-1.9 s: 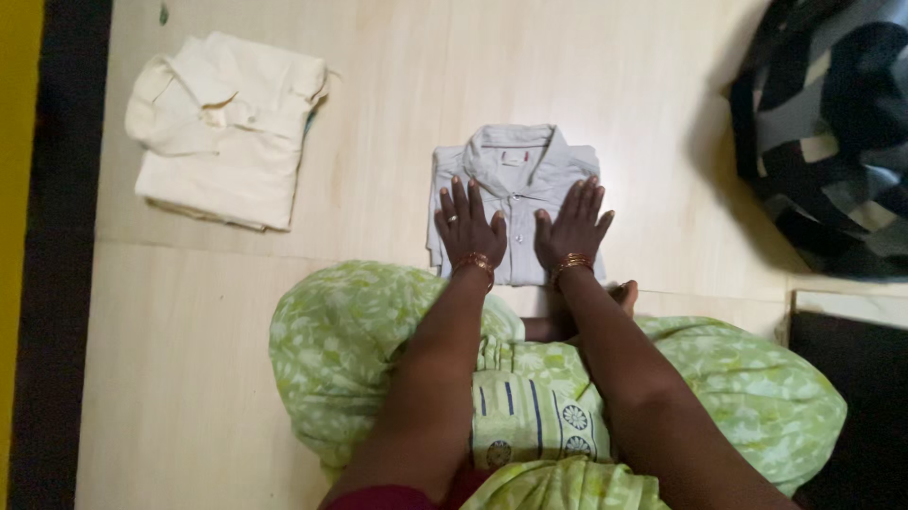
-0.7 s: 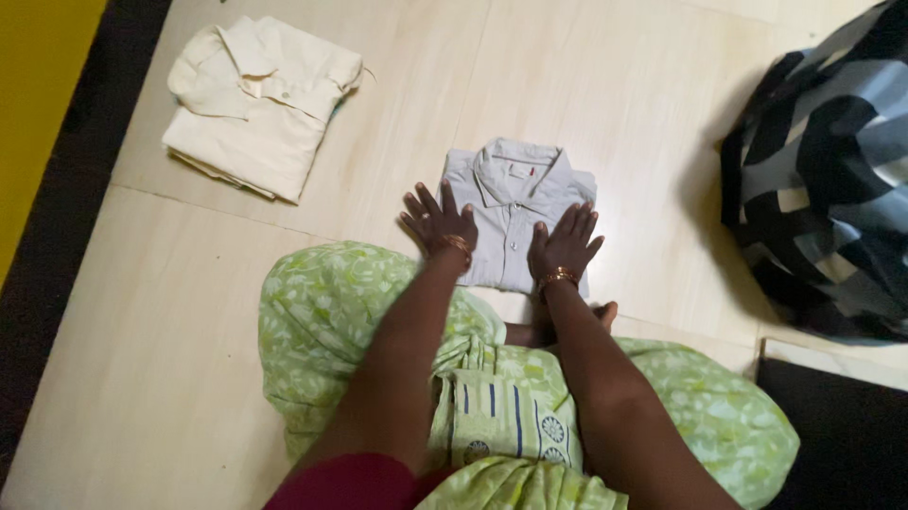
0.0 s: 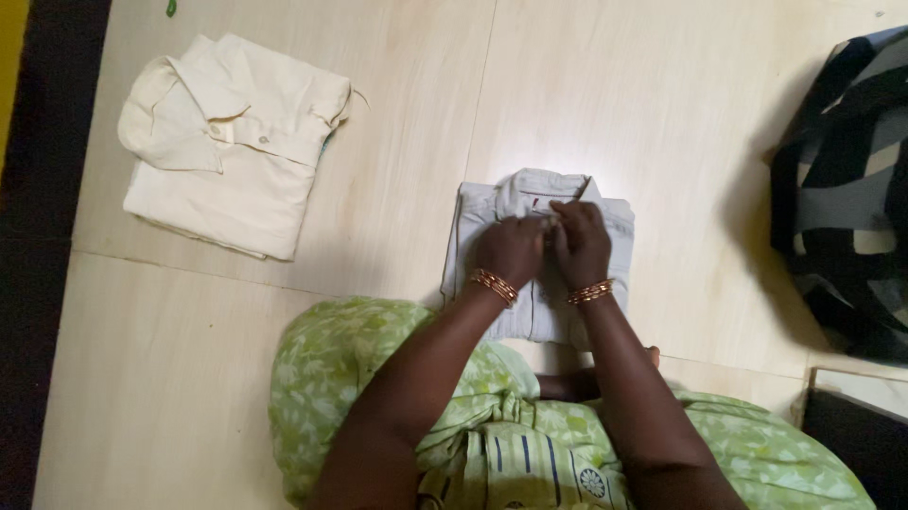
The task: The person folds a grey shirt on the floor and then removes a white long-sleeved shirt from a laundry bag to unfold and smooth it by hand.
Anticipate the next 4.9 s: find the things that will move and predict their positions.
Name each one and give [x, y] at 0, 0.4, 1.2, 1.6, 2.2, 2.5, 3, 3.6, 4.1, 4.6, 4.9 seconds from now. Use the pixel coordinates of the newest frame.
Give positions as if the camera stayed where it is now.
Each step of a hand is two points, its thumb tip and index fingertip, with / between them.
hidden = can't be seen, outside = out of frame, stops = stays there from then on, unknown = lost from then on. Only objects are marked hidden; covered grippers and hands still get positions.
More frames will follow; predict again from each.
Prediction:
left hand: [539, 233]/[533, 230] [541, 246]/[534, 232] [523, 205]/[512, 180] [522, 199]/[521, 196] [520, 191]/[519, 188] [525, 212]/[496, 175] [550, 242]/[521, 201] [549, 243]/[522, 197] [543, 252]/[502, 214] [512, 262]/[472, 234] [498, 212]/[470, 175]
right hand: [557, 222]/[553, 203] [526, 217]/[518, 209] [545, 207]/[549, 194] [595, 217]/[598, 207] [603, 234]/[611, 249] [583, 245]/[613, 214] [565, 232]/[583, 198] [572, 224]/[618, 198] [543, 298]/[576, 260] [526, 283]/[585, 247] [521, 282]/[584, 242]

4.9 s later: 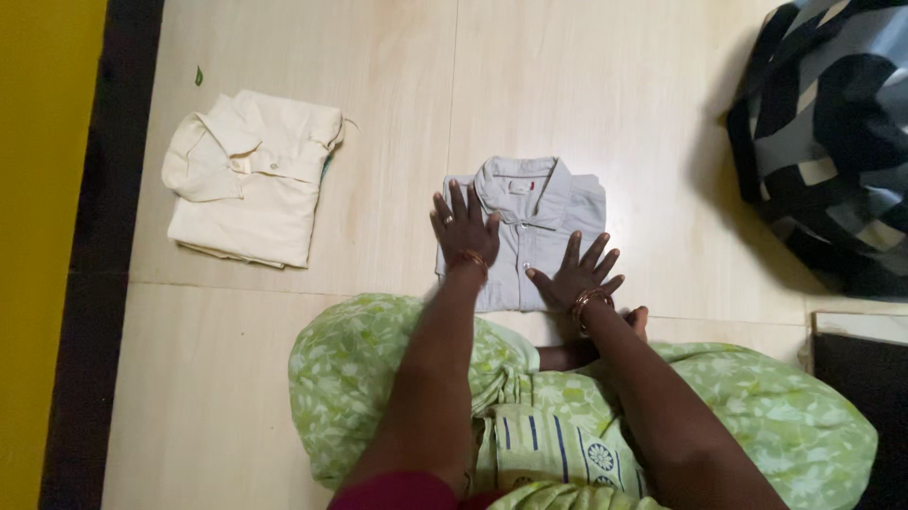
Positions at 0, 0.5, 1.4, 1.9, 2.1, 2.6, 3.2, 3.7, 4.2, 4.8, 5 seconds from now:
left hand: [495, 214]/[467, 186] [440, 193]/[412, 170] [490, 274]/[466, 239] [522, 274]/[516, 235] [517, 254]/[492, 221] [518, 252]/[492, 213] [519, 256]/[496, 216] [469, 246]/[431, 230] [475, 251]/[450, 252] [467, 238]/[465, 226] [463, 250]/[463, 246]
right hand: [525, 274]/[579, 233] [528, 272]/[583, 230] [554, 306]/[565, 254] [520, 279]/[528, 241] [539, 252]/[567, 217] [546, 205]/[580, 164] [559, 227]/[591, 194] [569, 266]/[617, 238] [570, 253]/[581, 232] [583, 252]/[576, 240] [579, 259]/[574, 251]

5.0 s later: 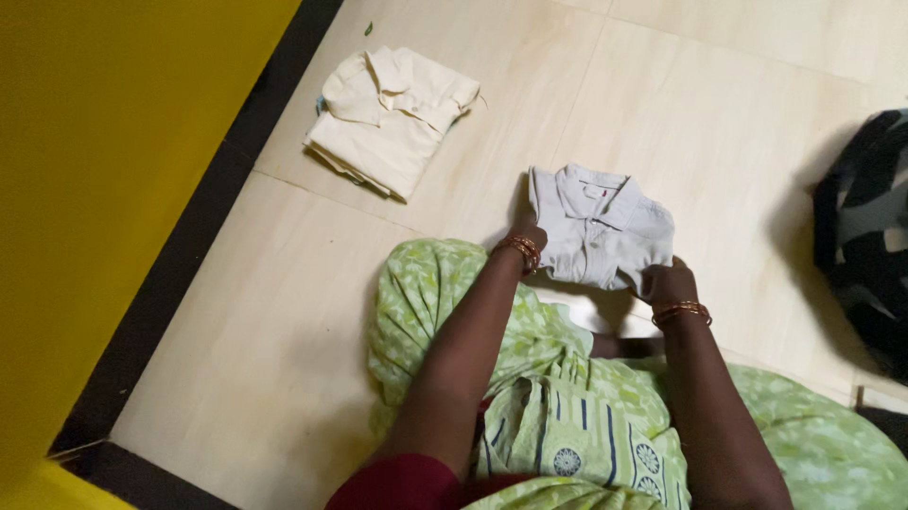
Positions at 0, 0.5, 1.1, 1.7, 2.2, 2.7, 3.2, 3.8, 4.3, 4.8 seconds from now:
grey collared shirt: [599, 229] [459, 48] [397, 104] [397, 110] [414, 121] stops
white long-sleeved shirt: hidden hidden hidden outside outside outside outside outside [652, 252] [639, 241]
left hand: [532, 246]/[532, 244] [428, 119]/[400, 110] [391, 165]/[386, 171] [423, 170]/[400, 156] [579, 276]/[575, 270] [581, 273]/[579, 267] [579, 268]/[582, 265] [583, 265]/[580, 266] [597, 254]/[588, 245] [615, 282]/[614, 248]
right hand: [646, 281]/[643, 273] [573, 138]/[594, 95] [585, 282]/[585, 270] [672, 253]/[695, 238] outside outside outside outside [802, 279]/[802, 270] [662, 292]/[683, 266]

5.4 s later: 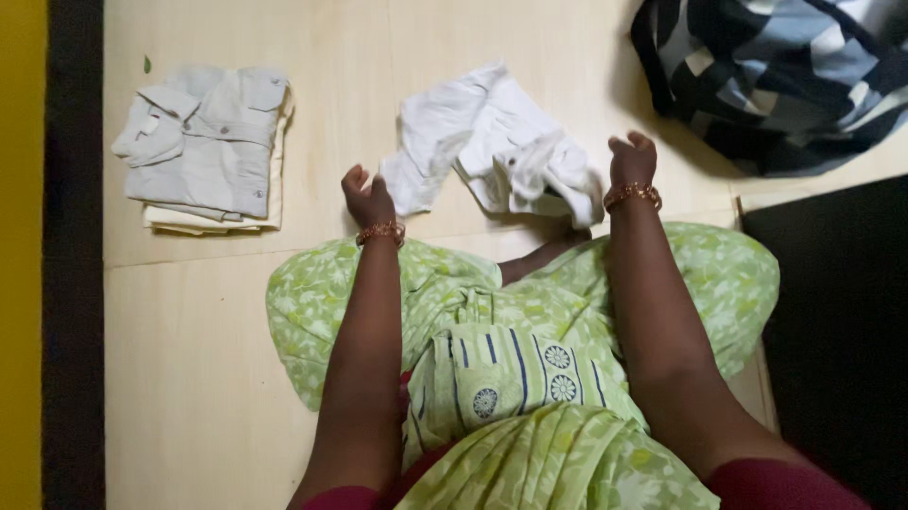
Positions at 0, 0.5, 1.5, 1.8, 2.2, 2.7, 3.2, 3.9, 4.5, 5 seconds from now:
white long-sleeved shirt: [490, 142] [490, 145] [484, 148] [489, 143] [505, 117] [475, 108] [534, 118] [559, 119] [473, 77] [460, 91]
left hand: [377, 179]/[360, 170] [432, 196]/[419, 175] [472, 185]/[469, 182] [468, 140]/[479, 138] [451, 44]/[470, 50] outside [431, 95]/[438, 71] [450, 180]/[434, 141] outside [12, 25]/[52, 40]
right hand: [611, 141]/[630, 137] [543, 187]/[572, 148] [590, 159]/[592, 134] [553, 244]/[563, 201] [559, 142]/[552, 132] [492, 125]/[502, 92] [786, 47]/[666, 7] outside outside outside

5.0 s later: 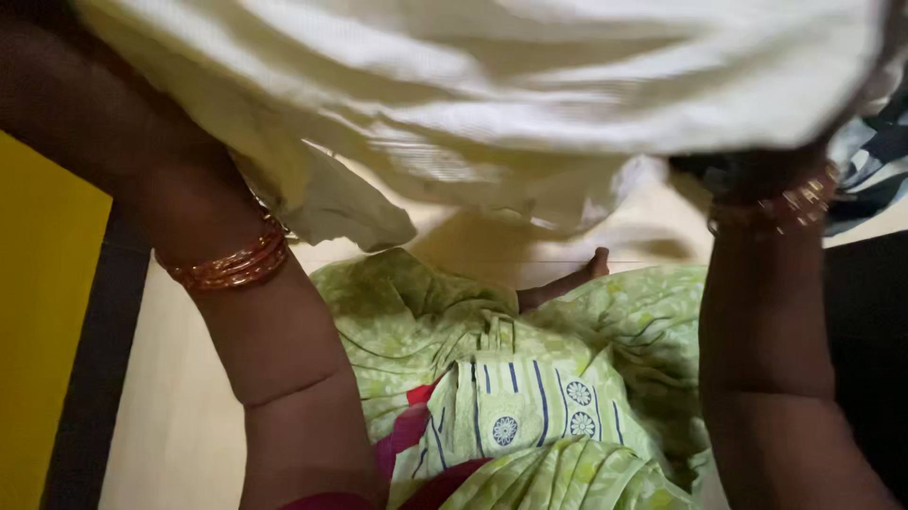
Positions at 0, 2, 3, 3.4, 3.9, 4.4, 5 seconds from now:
white long-sleeved shirt: [482, 99] [491, 151] [508, 136] [502, 145] [509, 190] stops
left hand: [39, 2]/[78, 20] [427, 176]/[394, 158] [417, 119]/[418, 88] [470, 149]/[477, 118] [449, 208]/[437, 178] [480, 283]/[453, 227] [458, 248]/[449, 217]
right hand: [808, 15]/[774, 11] [558, 196]/[557, 181] [621, 79]/[613, 78] [494, 227]/[495, 189] [501, 301]/[488, 286] [519, 258]/[516, 252] [506, 264]/[510, 262]

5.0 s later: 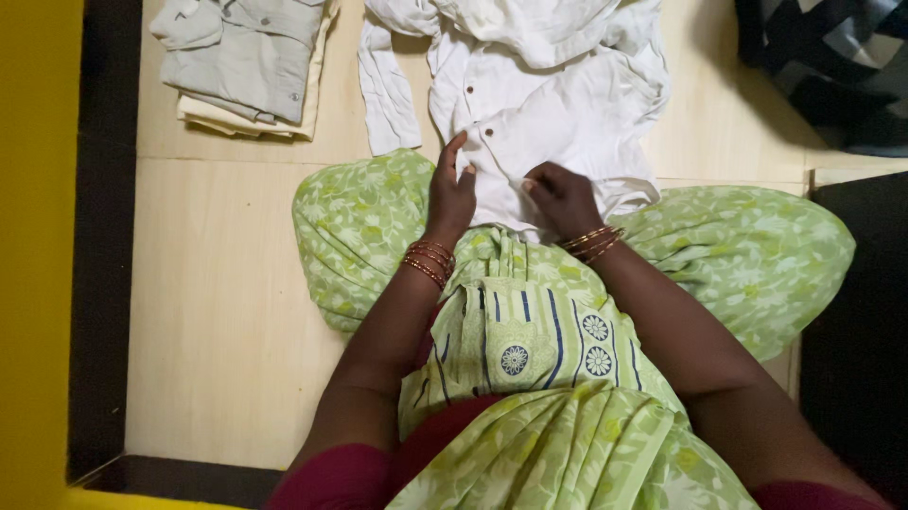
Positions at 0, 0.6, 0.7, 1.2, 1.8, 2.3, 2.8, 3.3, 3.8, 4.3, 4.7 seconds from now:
white long-sleeved shirt: [542, 106] [552, 94] [551, 85] [563, 80] [562, 81] [536, 54] [541, 50] [533, 54] stops
left hand: [475, 168]/[467, 133] [530, 200]/[519, 179] [529, 201]/[521, 183] [533, 157]/[527, 155] [552, 125]/[543, 126] [510, 126]/[501, 120] [513, 129]/[506, 123] [510, 133]/[505, 128] [514, 135]/[505, 131] [523, 131]/[506, 122] [523, 131]/[509, 124]
right hand: [527, 187]/[531, 186] [544, 172]/[544, 176] [537, 179]/[539, 179] [544, 153]/[541, 153] [555, 118]/[551, 121] [529, 102]/[525, 115] [511, 123]/[523, 128] [517, 128]/[520, 134] [521, 127]/[522, 132] [525, 114]/[525, 127] [528, 114]/[527, 126]

